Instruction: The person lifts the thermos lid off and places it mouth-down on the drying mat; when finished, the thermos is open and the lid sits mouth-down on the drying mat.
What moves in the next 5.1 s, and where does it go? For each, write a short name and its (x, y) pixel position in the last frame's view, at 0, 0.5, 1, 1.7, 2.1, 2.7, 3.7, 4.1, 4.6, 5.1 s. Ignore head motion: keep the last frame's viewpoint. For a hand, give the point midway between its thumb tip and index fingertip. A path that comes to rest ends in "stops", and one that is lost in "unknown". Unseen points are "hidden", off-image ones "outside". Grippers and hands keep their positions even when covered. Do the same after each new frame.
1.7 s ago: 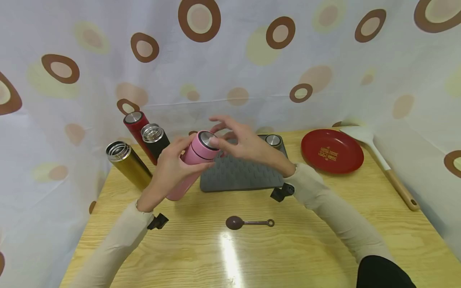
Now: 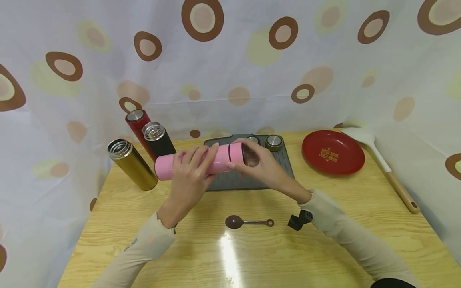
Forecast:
pink thermos body: (193, 162) (199, 167) (199, 170) (198, 169) (197, 169) (197, 164) (173, 162) (167, 164) (161, 165) (160, 166)
pink thermos lid: (240, 154) (237, 160) (237, 161) (235, 157) (235, 156) (235, 151) (269, 155) (280, 158) stops
left hand: (225, 160) (225, 166) (226, 166) (225, 163) (224, 163) (214, 159) (183, 154) (178, 155) (168, 157) (165, 159)
right hand: (236, 157) (237, 154) (239, 154) (240, 145) (237, 154) (245, 154) (268, 153) (280, 157) stops

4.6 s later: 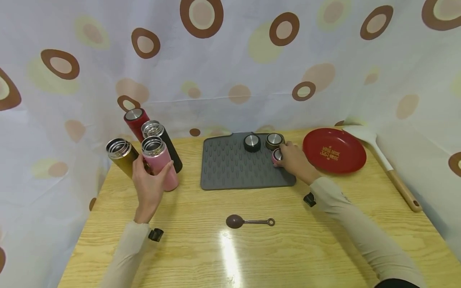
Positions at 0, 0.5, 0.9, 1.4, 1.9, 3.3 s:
left hand: (168, 156) (164, 158) (165, 158) (162, 153) (146, 129) (148, 121)

